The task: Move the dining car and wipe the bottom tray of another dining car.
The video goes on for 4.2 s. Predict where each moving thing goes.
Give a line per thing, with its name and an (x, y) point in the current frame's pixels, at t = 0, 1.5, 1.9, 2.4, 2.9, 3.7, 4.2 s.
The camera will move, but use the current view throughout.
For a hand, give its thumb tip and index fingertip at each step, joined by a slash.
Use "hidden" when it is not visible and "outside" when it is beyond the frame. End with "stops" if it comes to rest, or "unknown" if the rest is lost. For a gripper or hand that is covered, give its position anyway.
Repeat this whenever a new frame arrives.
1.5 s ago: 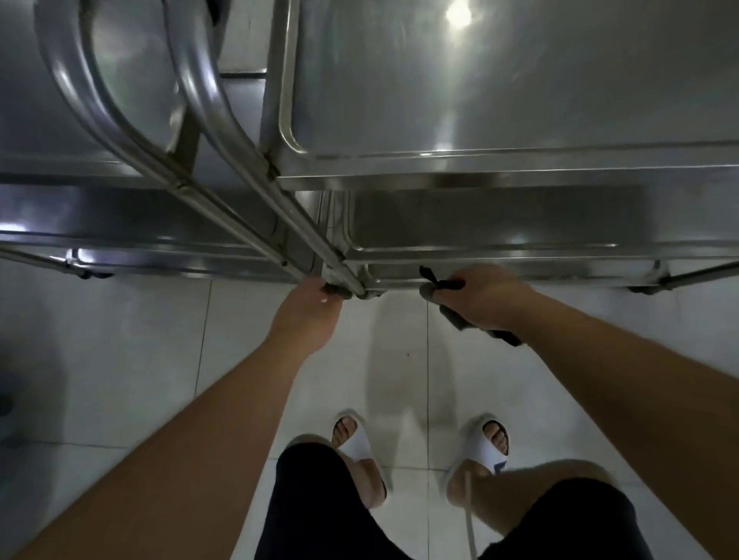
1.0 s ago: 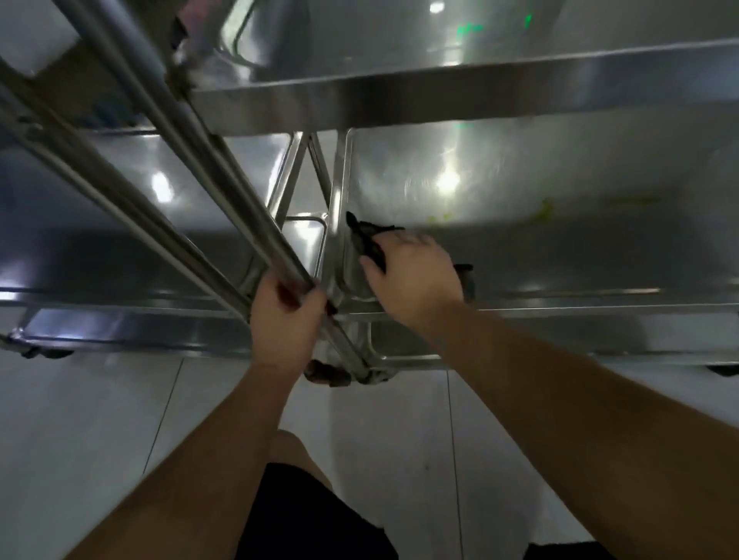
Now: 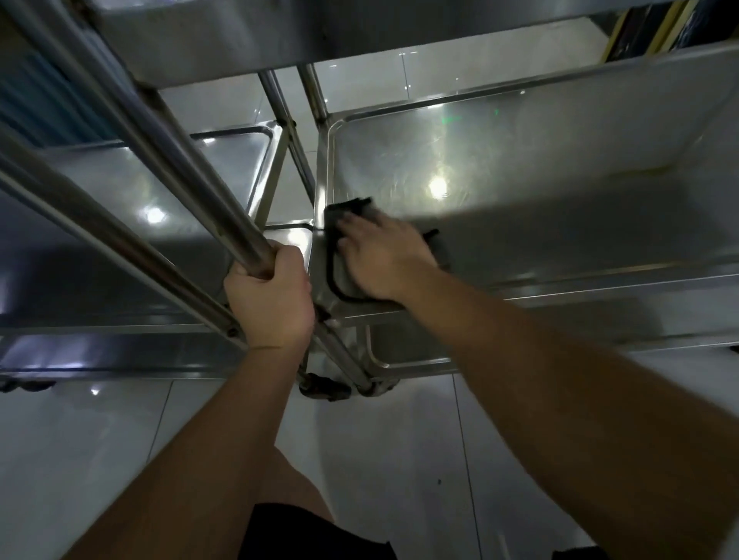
dark gray cleaning cloth: (356, 222) (455, 246) (512, 230) (726, 192) (531, 188) (568, 152) outside
left hand: (292, 253)/(292, 270) (285, 254)/(297, 264) (372, 365)/(368, 377) (523, 234)/(496, 220) (524, 238)/(498, 208) stops
right hand: (344, 239)/(343, 219) (463, 259)/(442, 235) (519, 240)/(506, 214) (727, 200)/(719, 177) (536, 201)/(515, 182) (571, 173)/(550, 163) outside

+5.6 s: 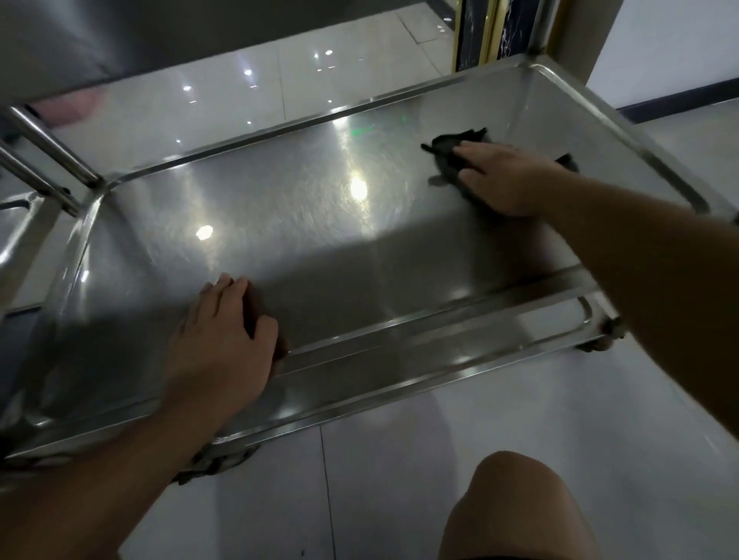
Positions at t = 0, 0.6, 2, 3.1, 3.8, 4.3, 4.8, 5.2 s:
dark gray cleaning cloth: (464, 159) (586, 196) (314, 331) (306, 369) (208, 413) (226, 399) (327, 332) (199, 363)
left hand: (263, 312)/(241, 276) (265, 312)/(242, 277) (263, 315)/(240, 275) (222, 493)/(242, 454) (194, 502)/(202, 489) (183, 441)/(176, 436) (172, 448)/(166, 456) (177, 448)/(171, 453)
right hand: (459, 173)/(453, 147) (570, 214)/(585, 191) (303, 335)/(334, 337) (292, 370)/(308, 383) (211, 403)/(223, 410) (229, 417)/(227, 390) (312, 346)/(330, 324) (198, 383)/(199, 356)

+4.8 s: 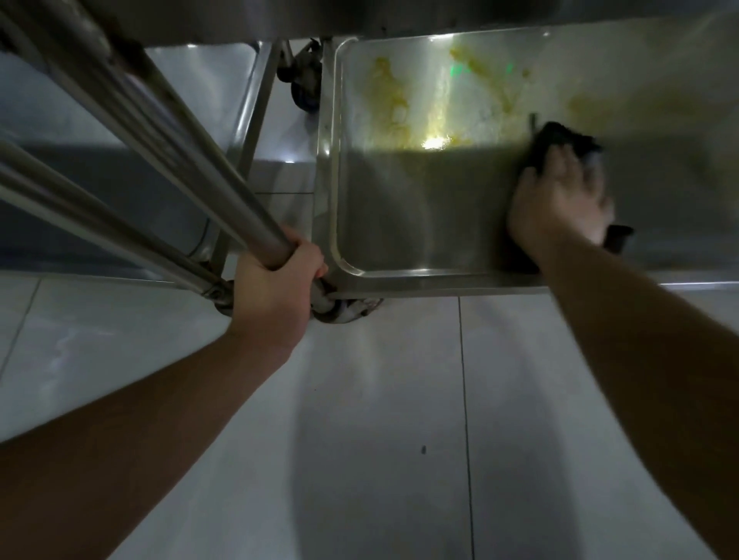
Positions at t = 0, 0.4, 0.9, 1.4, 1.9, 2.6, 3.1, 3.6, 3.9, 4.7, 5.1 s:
dark gray cleaning cloth: (562, 152) (339, 152) (407, 129) (368, 272) (337, 219) (598, 230) (485, 219) outside (716, 137) (604, 151) outside
left hand: (320, 251)/(314, 258) (310, 261)/(308, 263) (310, 258)/(305, 261) (309, 260)/(306, 267) (308, 255)/(307, 267) (319, 252)/(318, 254) (461, 362)/(441, 361) (568, 243)/(550, 208) (585, 245)/(558, 204) (582, 255)/(547, 219) (574, 254)/(549, 222)
right hand: (533, 169)/(557, 146) (337, 180)/(335, 144) (394, 157)/(402, 123) (386, 301)/(357, 266) (336, 254)/(323, 214) (609, 264)/(586, 223) (484, 253)/(470, 213) outside (686, 163)/(697, 131) (605, 187)/(587, 152) outside

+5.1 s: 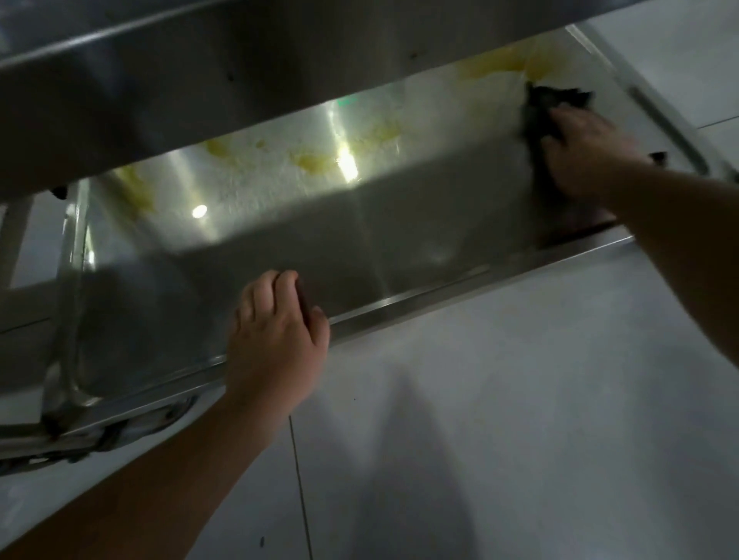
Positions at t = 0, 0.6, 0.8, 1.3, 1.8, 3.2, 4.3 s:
dark gray cleaning cloth: (557, 115) (415, 162) (569, 90) (407, 226) (657, 111) (276, 232) (108, 262)
left hand: (310, 311)/(287, 284) (381, 279)/(350, 243) (381, 278)/(348, 240) (376, 283)/(346, 246) (371, 284)/(346, 242) (138, 392)/(112, 349) (145, 498)/(100, 418)
right hand: (544, 139)/(556, 109) (423, 193)/(410, 164) (556, 117)/(565, 88) (408, 262)/(399, 224) (633, 138)/(647, 111) (284, 258)/(280, 223) (97, 296)/(111, 257)

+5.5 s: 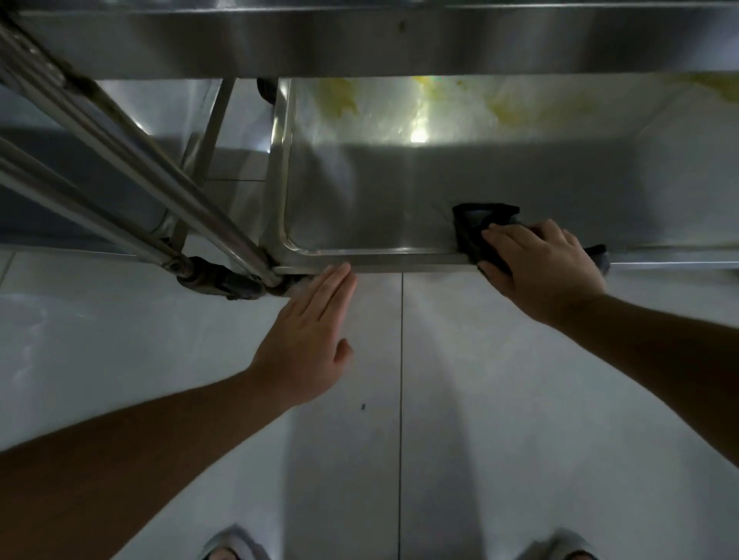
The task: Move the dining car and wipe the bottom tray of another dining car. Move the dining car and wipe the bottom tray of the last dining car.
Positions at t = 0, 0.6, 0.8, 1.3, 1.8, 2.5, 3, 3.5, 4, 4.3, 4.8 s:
dark gray cleaning cloth: (487, 231) outside hidden hidden hidden hidden hidden hidden hidden hidden hidden
left hand: (343, 340)/(346, 274) outside/(394, 455) unknown
right hand: (486, 262)/(491, 234) outside unknown

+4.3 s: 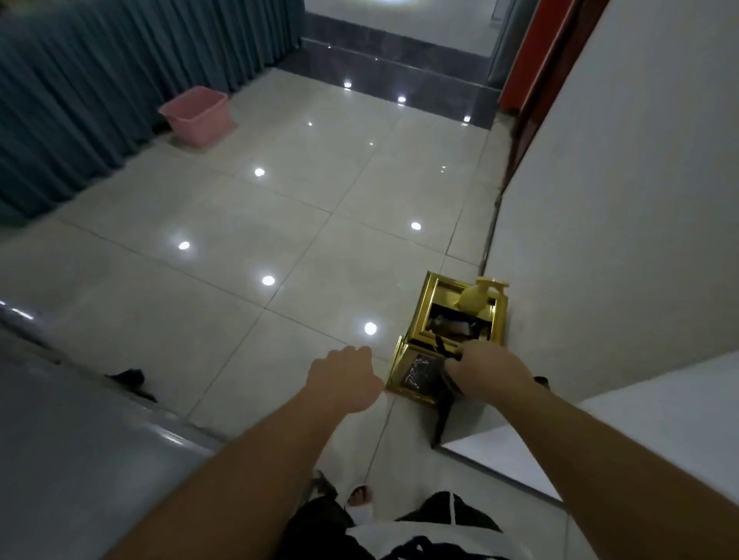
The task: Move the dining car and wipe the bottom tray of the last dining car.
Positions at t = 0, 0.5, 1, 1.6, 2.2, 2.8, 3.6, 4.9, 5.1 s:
dark gray cleaning cloth: (450, 372) (352, 261) (201, 273) (99, 329) (202, 319) (253, 392) (276, 466) (279, 538) (298, 517)
left hand: (374, 374)/(366, 355) (290, 295)/(279, 293) (162, 316)/(155, 322) (110, 375)/(107, 393) (262, 348)/(264, 367) (309, 397)/(311, 413) (305, 455)/(303, 465) (308, 482)/(309, 478) (309, 482)/(310, 478)
right hand: (447, 361)/(457, 376) (344, 252)/(363, 262) (186, 270)/(213, 273) (84, 337)/(103, 321) (195, 330)/(200, 321) (253, 402)/(253, 389) (272, 468)/(272, 469) (287, 525)/(278, 547) (295, 501)/(297, 522)

